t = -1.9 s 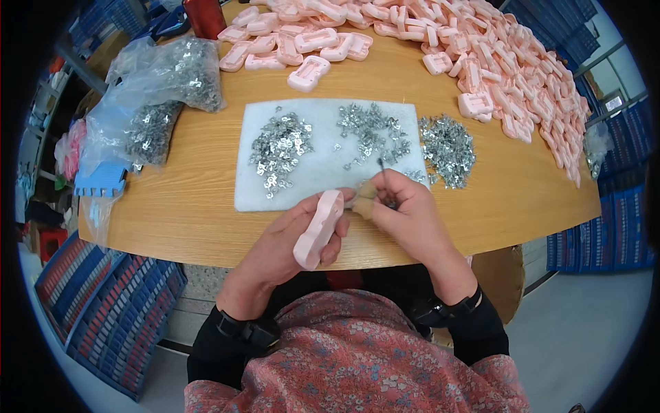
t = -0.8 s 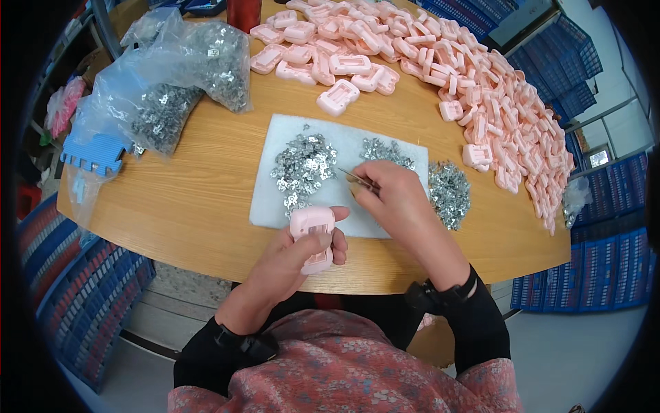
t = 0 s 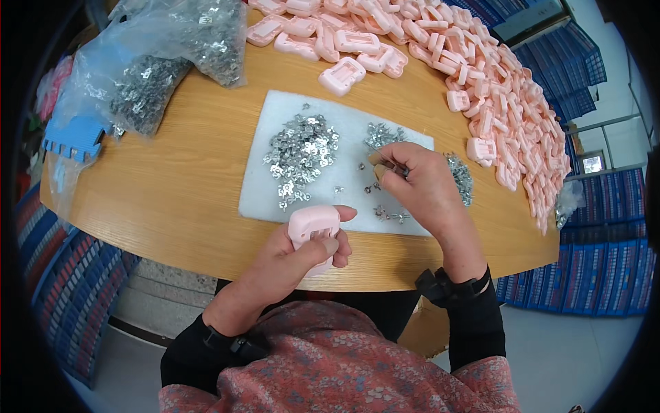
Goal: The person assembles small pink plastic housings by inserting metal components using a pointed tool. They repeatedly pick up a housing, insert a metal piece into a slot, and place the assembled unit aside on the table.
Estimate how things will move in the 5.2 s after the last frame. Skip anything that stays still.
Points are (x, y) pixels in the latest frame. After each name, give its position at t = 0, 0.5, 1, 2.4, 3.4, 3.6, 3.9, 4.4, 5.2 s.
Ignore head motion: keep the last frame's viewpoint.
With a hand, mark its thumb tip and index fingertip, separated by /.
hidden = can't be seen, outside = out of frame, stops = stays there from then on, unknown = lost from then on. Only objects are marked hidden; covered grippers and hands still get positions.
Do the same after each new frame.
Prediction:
pink plastic housing: (315, 237) (313, 235) (311, 231) (329, 223) (337, 250) (347, 253) (354, 261) (324, 255) (329, 252)
thin pointed metal tool: (395, 166) (371, 158) (374, 166) (381, 215) (387, 214) (404, 207) (399, 214) (402, 224) (416, 243)
left hand: (332, 243)/(349, 214) (331, 240)/(348, 210) (282, 187)/(345, 200) (352, 236)/(358, 207) (324, 203)/(365, 210) (333, 217)/(347, 205) (354, 249)/(356, 217) (341, 229)/(358, 229) (341, 232)/(369, 233)
right hand: (386, 174)/(381, 160) (374, 173)/(374, 162) (377, 182)/(378, 165) (369, 239)/(368, 234) (369, 229)/(359, 218) (371, 228)/(363, 224) (368, 236)/(362, 233) (377, 240)/(372, 218) (387, 256)/(388, 228)

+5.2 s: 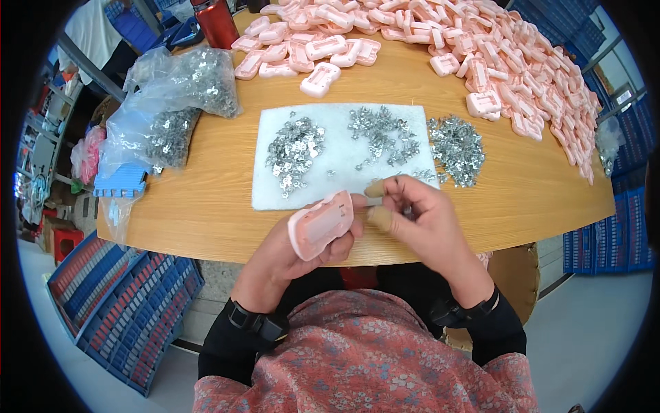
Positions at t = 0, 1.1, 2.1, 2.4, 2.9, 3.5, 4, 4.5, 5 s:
pink plastic housing: (321, 224) (336, 228) (335, 229) (336, 230) (336, 229) (322, 201) (327, 196) (336, 210) (313, 212)
thin pointed metal tool: (400, 201) (441, 168) (395, 147) (406, 143) (356, 133) (383, 157) (387, 171) (393, 174) (397, 163)
left hand: (326, 204)/(357, 202) (350, 215)/(366, 204) (350, 224)/(367, 211) (351, 223)/(368, 212) (351, 223)/(367, 210) (334, 187)/(346, 171) (346, 188)/(344, 165) (304, 170)/(363, 177) (280, 175)/(334, 178)
right hand: (370, 218)/(370, 193) (433, 170)/(431, 160) (396, 152)/(393, 141) (405, 151)/(404, 141) (369, 139)/(360, 131) (369, 181)/(366, 175) (374, 199)/(375, 192) (380, 195)/(375, 191) (390, 173)/(390, 162)

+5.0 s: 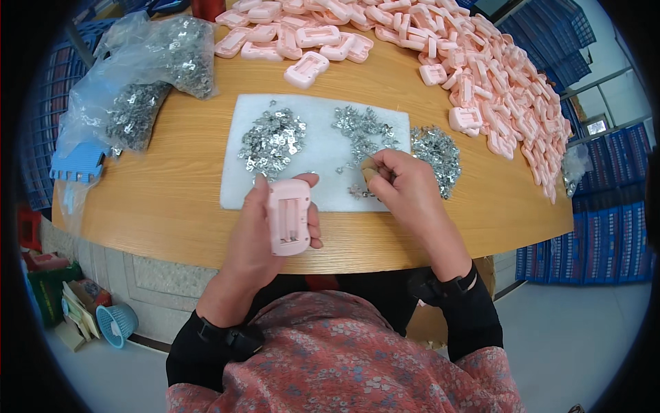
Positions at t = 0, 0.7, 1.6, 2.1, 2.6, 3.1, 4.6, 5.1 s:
pink plastic housing: (290, 217) (289, 216) (322, 202) (331, 227) (337, 234) (341, 239) (312, 220) (330, 216)
thin pointed metal tool: (379, 170) (377, 171) (390, 181) (351, 206) (369, 208) (376, 199) (373, 231) (399, 250)
small metal battery contact: hidden (357, 175) (361, 194) (341, 209) (344, 216) (348, 223) hidden hidden
left hand: (257, 173)/(315, 180) (268, 177)/(314, 182) (342, 190)/(347, 170) (318, 179)/(354, 192) (326, 186)/(355, 194) (330, 194)/(356, 196) (322, 192)/(347, 199) (332, 200)/(367, 199)
right hand: (372, 180)/(373, 168) (371, 177)/(372, 171) (369, 205)/(369, 202) (360, 219)/(356, 201) (360, 216)/(357, 201) (356, 221)/(348, 215) (352, 233)/(347, 209) (379, 250)/(381, 226)

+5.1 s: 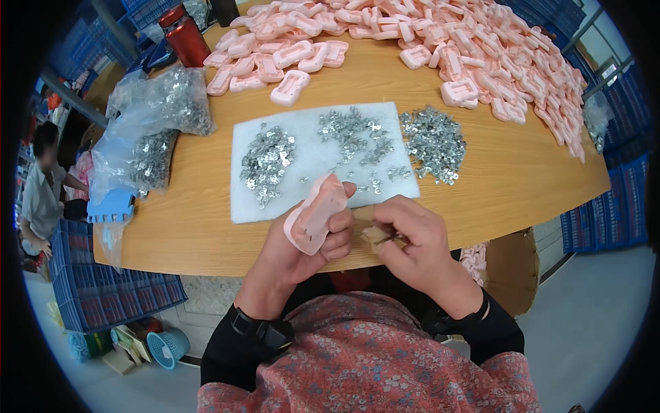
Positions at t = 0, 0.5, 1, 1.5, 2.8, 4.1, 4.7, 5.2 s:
pink plastic housing: (316, 214) (493, 260) hidden hidden hidden hidden hidden hidden
pink plastic housing: (313, 58) (313, 58) (315, 54) (316, 61) (310, 223) (324, 212) (338, 230) (338, 235)
thin pointed metal tool: (389, 237) (474, 254) (505, 259) (536, 241) (434, 189) (377, 193) (350, 207) (350, 236)
small metal battery contact: hidden hidden hidden hidden hidden (352, 209) (335, 211) (341, 214)
left hand: (316, 199)/(349, 192) (467, 243)/(463, 209) (327, 67)/(321, 62) (303, 57)/(297, 54) (319, 208)/(326, 183) (345, 216)/(345, 186) (313, 193)/(354, 201) (317, 196)/(358, 200)
right hand: (371, 240)/(365, 215) (498, 264)/(497, 242) (501, 259)/(502, 254) (530, 236)/(528, 230) (422, 196)/(423, 181) (368, 216)/(366, 208) (355, 214)/(349, 201) (361, 238)/(339, 217)

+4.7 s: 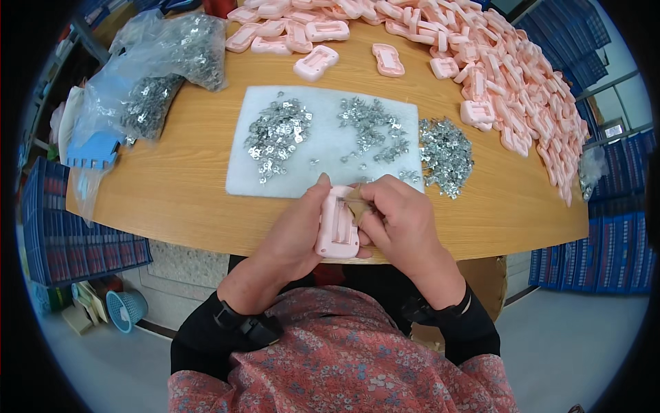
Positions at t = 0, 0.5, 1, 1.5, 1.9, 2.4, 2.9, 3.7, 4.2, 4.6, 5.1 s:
pink plastic housing: (339, 222) (339, 227) (347, 227) (354, 234) (320, 212) (343, 204) (377, 253) (335, 217) stops
thin pointed metal tool: (361, 201) (355, 231) (402, 187) (403, 196) (385, 222) (376, 244) (423, 252) (442, 197) (430, 182) (429, 178) (441, 184)
small metal battery contact: (344, 202) (349, 206) (354, 210) hidden hidden hidden hidden (334, 237) (327, 238) stops
left hand: (322, 178)/(362, 195) (324, 182)/(363, 195) (328, 192)/(346, 182) (346, 215)/(362, 189) (326, 189)/(353, 182) (333, 189)/(344, 173) (379, 231)/(387, 213) (321, 171)/(366, 187) (316, 172)/(362, 188) (321, 171)/(365, 190) (340, 189)/(365, 194)
right hand: (363, 209)/(362, 195) (364, 235)/(348, 210) (368, 205)/(360, 195) (372, 210)/(363, 202) (367, 224)/(363, 198) (357, 255)/(366, 217) (403, 266)/(396, 245) (427, 201)/(427, 190) (425, 185)/(425, 171) (419, 178)/(422, 172) (424, 182)/(430, 176)

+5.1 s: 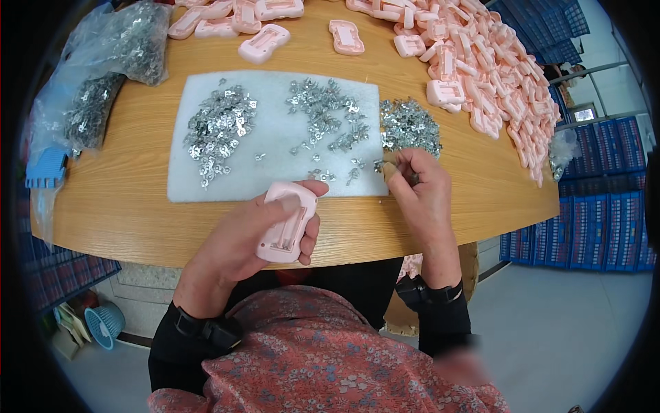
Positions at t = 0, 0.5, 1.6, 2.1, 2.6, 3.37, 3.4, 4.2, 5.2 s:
pink plastic housing: (286, 222) (360, 146) (374, 133) (369, 117) (371, 121) (370, 125) (370, 126) (345, 123) (281, 223)
thin pointed metal tool: (406, 172) (406, 182) (404, 173) (416, 161) (418, 166) (409, 169) (409, 169) (420, 170) (406, 177)
tangled metal battery contacts: (378, 165) (377, 175) (378, 165) (381, 153) (394, 150) (389, 148) (389, 148) hidden hidden
left hand: (289, 188)/(320, 190) (366, 169)/(371, 140) (374, 154)/(386, 129) (378, 146)/(384, 119) (393, 155)/(392, 123) (380, 151)/(384, 119) (379, 152)/(384, 120) (368, 135)/(361, 122) (260, 172)/(315, 189)
right hand: (387, 171)/(394, 164) (388, 183)/(391, 172) (387, 175)/(392, 171) (390, 163)/(388, 158) (401, 157)/(396, 159) (393, 164)/(397, 157) (393, 165)/(398, 157) (399, 172)/(398, 172) (392, 182)/(391, 183)

